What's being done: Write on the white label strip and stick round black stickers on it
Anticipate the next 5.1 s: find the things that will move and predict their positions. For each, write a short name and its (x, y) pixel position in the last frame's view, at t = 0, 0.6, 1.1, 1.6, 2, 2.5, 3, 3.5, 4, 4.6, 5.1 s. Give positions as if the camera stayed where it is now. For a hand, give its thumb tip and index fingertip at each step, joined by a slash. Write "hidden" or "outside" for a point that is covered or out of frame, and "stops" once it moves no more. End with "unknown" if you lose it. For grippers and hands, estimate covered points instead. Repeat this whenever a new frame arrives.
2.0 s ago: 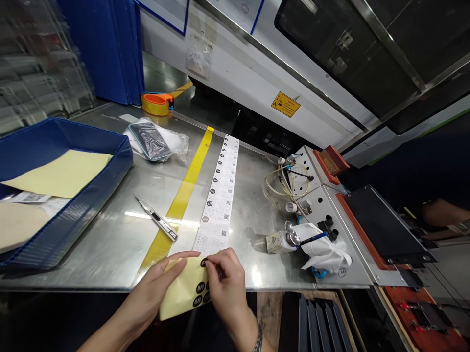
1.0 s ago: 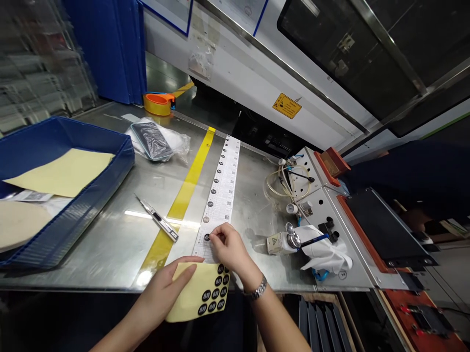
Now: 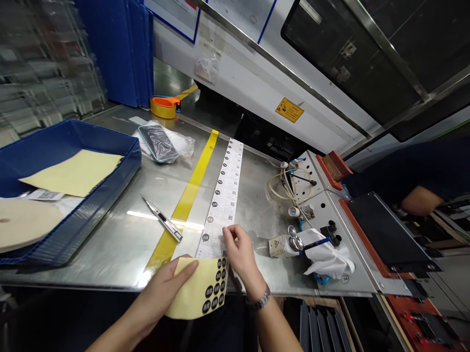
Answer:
yellow sticker backing sheet: (197, 287) (197, 276) (198, 275) (208, 307) (205, 309) (204, 308) (199, 292) (195, 276) (196, 275) (208, 313) (206, 310)
round black sticker: hidden (219, 280) (215, 281) (216, 241) (209, 240) (203, 246) (214, 226) stops
round black sticker: hidden hidden hidden hidden hidden hidden hidden (218, 290) (232, 267) (217, 228) (205, 246)
left hand: (201, 256)/(206, 257) (203, 266)/(204, 253) (204, 260)/(205, 252) (206, 302)/(210, 290) (204, 301)/(204, 279) (204, 298)/(201, 279) unknown
right hand: (223, 232)/(222, 235) (219, 273)/(212, 272) (216, 279)/(209, 281) (213, 237)/(215, 240) (211, 237)/(211, 240) (209, 244)/(207, 246) (227, 237)/(227, 245) (216, 285)/(208, 280) (230, 267)/(227, 271) (216, 226)/(217, 229) (209, 242)/(208, 244)

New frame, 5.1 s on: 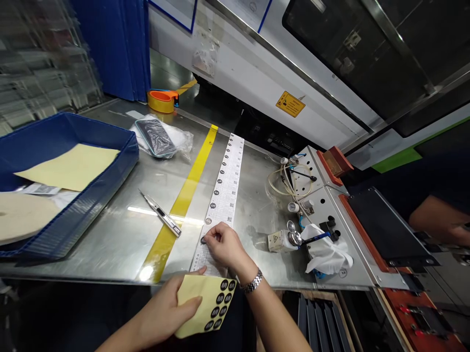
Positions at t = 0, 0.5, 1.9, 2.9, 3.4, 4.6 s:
yellow sticker backing sheet: (205, 303) (203, 303) hidden (202, 304) (201, 303) (192, 281)
round black sticker: (203, 241) (203, 240) (213, 209) stops
round black sticker: hidden hidden (224, 243) (202, 245) (209, 224) (209, 224)
right hand: (208, 237)/(207, 239) (208, 236)/(219, 224) (227, 238)/(227, 243) (209, 243)/(207, 245) (213, 237)/(223, 231) (219, 281)/(210, 279)

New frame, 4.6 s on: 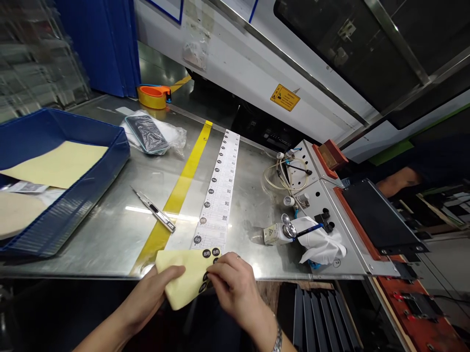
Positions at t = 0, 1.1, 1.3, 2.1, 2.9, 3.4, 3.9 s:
yellow sticker backing sheet: (187, 275) (199, 296) (199, 295) (197, 293) (188, 285) (184, 280) hidden
round black sticker: (206, 277) (206, 224) (200, 236) stops
round black sticker: hidden hidden hidden hidden (208, 262) (207, 256) (208, 233)
left hand: (187, 260)/(188, 246) (192, 292)/(202, 273) (189, 289)/(196, 268) (189, 284)/(194, 265) (188, 272)/(189, 256) (190, 269)/(191, 253) unknown
right hand: (212, 273)/(204, 271) (209, 221)/(211, 224) (205, 234)/(205, 235) (206, 233)/(214, 227) (212, 261)/(207, 259) (214, 259)/(208, 259) (213, 228)/(214, 232)

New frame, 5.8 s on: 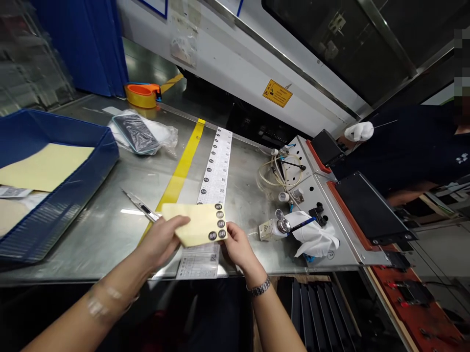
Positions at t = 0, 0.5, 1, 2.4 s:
yellow sticker backing sheet: (195, 224) (202, 216) (201, 219) (201, 214)
round black sticker: (212, 236) (216, 227) (213, 229) (184, 262)
left hand: (192, 222)/(192, 211) (206, 215)/(206, 208) (205, 218)/(204, 212) (203, 212)/(204, 206)
right hand: (218, 228)/(217, 232) (222, 222)/(229, 225) (216, 226)/(211, 224) (193, 257)/(191, 261)

